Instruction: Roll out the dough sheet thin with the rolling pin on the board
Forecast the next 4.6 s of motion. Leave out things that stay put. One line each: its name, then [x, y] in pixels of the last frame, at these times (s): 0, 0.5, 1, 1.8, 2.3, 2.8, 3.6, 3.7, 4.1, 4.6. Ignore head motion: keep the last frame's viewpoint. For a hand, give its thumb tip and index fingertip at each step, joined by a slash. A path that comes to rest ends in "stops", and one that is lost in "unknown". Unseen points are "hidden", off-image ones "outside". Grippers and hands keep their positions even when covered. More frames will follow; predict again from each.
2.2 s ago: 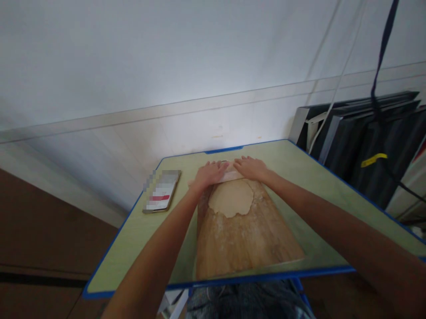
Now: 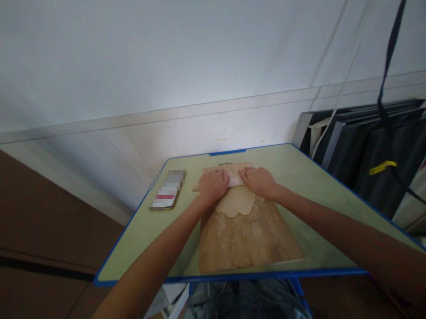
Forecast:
wooden rolling pin: [234, 180] [232, 177] [236, 181] [235, 181] [243, 185] [231, 187] [238, 186] [238, 185] [250, 189] [240, 187]
left hand: [226, 173]/[222, 176] [224, 166]/[220, 171] [230, 179]/[227, 172] [229, 175]/[226, 174] [243, 167]/[240, 165] [229, 175]/[232, 167] [238, 169]/[241, 166] [238, 169]/[241, 167] [259, 163]/[255, 167] [240, 167]/[243, 166]
right hand: [241, 174]/[241, 175] [239, 167]/[238, 166] [242, 176]/[238, 173] [240, 175]/[238, 174] [247, 194]/[244, 179] [243, 208]/[232, 189] [245, 212]/[231, 195] [246, 212]/[230, 195] [261, 216]/[248, 187] [244, 216]/[231, 199]

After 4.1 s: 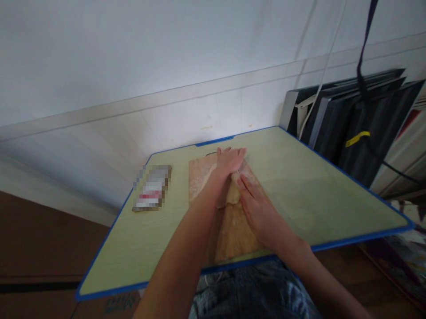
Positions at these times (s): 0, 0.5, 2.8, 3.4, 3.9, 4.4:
wooden rolling pin: [238, 177] [228, 177] [249, 180] [240, 178] [248, 177] [240, 178]
left hand: [246, 150]/[243, 155] [227, 156]/[230, 155] [250, 158]/[250, 157] [238, 156]/[240, 160] [250, 157]/[250, 160] [236, 155]/[242, 158]
right hand: [250, 205]/[235, 177] [233, 206]/[219, 190] [250, 205]/[233, 183] [241, 211]/[230, 200] stops

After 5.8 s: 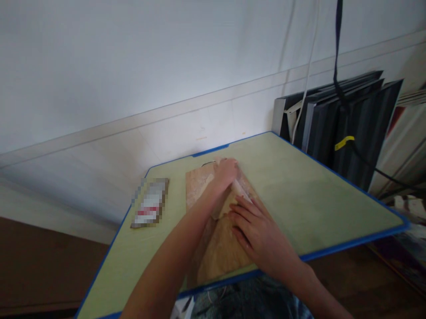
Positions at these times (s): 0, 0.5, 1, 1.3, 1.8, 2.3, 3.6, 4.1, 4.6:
wooden rolling pin: [238, 187] [236, 187] [232, 188] [234, 190] [235, 186] [238, 184] [240, 180] [238, 178] [237, 177]
left hand: [232, 167]/[237, 166] [238, 166]/[237, 163] [230, 171]/[230, 174] [224, 172]/[223, 172] [229, 169]/[229, 171] [231, 165]/[230, 163] [235, 161]/[231, 167] [231, 166]/[228, 169] [233, 167]/[229, 170]
right hand: [235, 227]/[227, 218] [239, 223]/[228, 215] [236, 229]/[226, 222] [237, 226]/[228, 219] [242, 218]/[235, 197] [247, 201]/[247, 185] [248, 186]/[247, 177] [241, 186]/[243, 172] [237, 183]/[238, 176]

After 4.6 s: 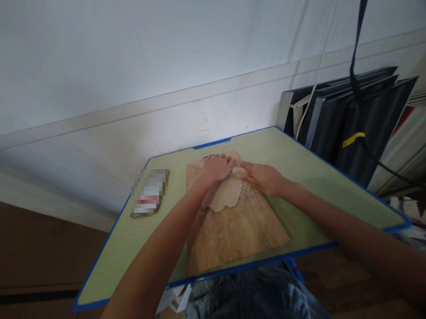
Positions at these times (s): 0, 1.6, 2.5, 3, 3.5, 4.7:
wooden rolling pin: [238, 171] [236, 181] [238, 182] [233, 183] [237, 186] [231, 185]
left hand: [234, 161]/[230, 164] [247, 211]/[229, 187] [250, 211]/[235, 186] [238, 204]/[220, 185] [239, 205]/[222, 185] [230, 205]/[218, 187]
right hand: [238, 177]/[239, 170] [235, 162]/[228, 156] [237, 163]/[231, 154] [226, 162]/[225, 154] [230, 166]/[228, 156] [214, 161]/[215, 149]

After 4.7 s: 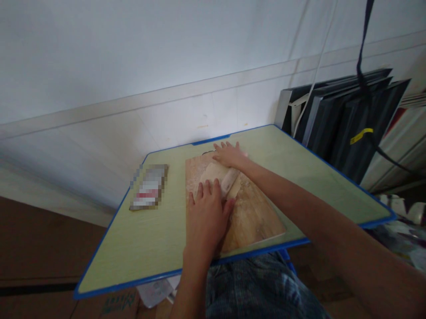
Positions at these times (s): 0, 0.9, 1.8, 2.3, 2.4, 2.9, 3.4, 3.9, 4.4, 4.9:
wooden rolling pin: [229, 180] [228, 182] [230, 182] [246, 188] [242, 187] [233, 183] [232, 184] [239, 184] [232, 184] [237, 187]
left hand: [229, 198]/[217, 181] [229, 201]/[219, 183] [229, 202]/[220, 184] [247, 213]/[238, 189] [242, 210]/[233, 187] [235, 206]/[225, 185] [230, 201]/[223, 186] [240, 211]/[235, 189] [231, 208]/[225, 187] [239, 213]/[238, 189]
right hand: [212, 157]/[214, 145] [212, 159]/[212, 147] [213, 157]/[215, 148] [238, 163]/[236, 153] [234, 161]/[232, 153] [214, 159]/[218, 151] [213, 158]/[218, 145] [223, 161]/[226, 148] [209, 156]/[213, 145] [219, 163]/[223, 152]

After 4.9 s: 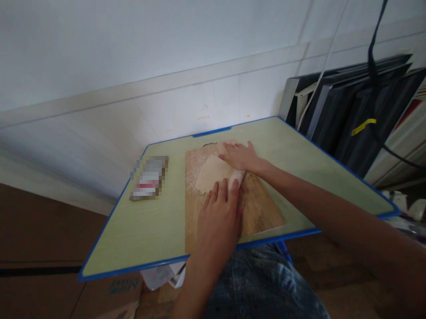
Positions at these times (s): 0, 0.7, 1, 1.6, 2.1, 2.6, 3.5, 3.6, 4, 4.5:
wooden rolling pin: [236, 179] [233, 179] [242, 182] [222, 178] [232, 176] [236, 176] [236, 179] stops
left hand: [238, 205]/[237, 181] [233, 205]/[231, 182] [250, 216]/[245, 185] [236, 211]/[238, 184] [251, 225]/[254, 189] [283, 220]/[277, 204] [290, 214]/[283, 202] [290, 219]/[282, 203] [295, 217]/[283, 196] [299, 231]/[280, 201]
right hand: [219, 155]/[223, 144] [212, 158]/[216, 146] [228, 159]/[228, 149] [182, 160]/[180, 146] [210, 155]/[215, 141] [215, 153]/[205, 146] [207, 157]/[198, 151] [205, 158]/[198, 154] [204, 156]/[194, 153] [204, 158]/[196, 158]

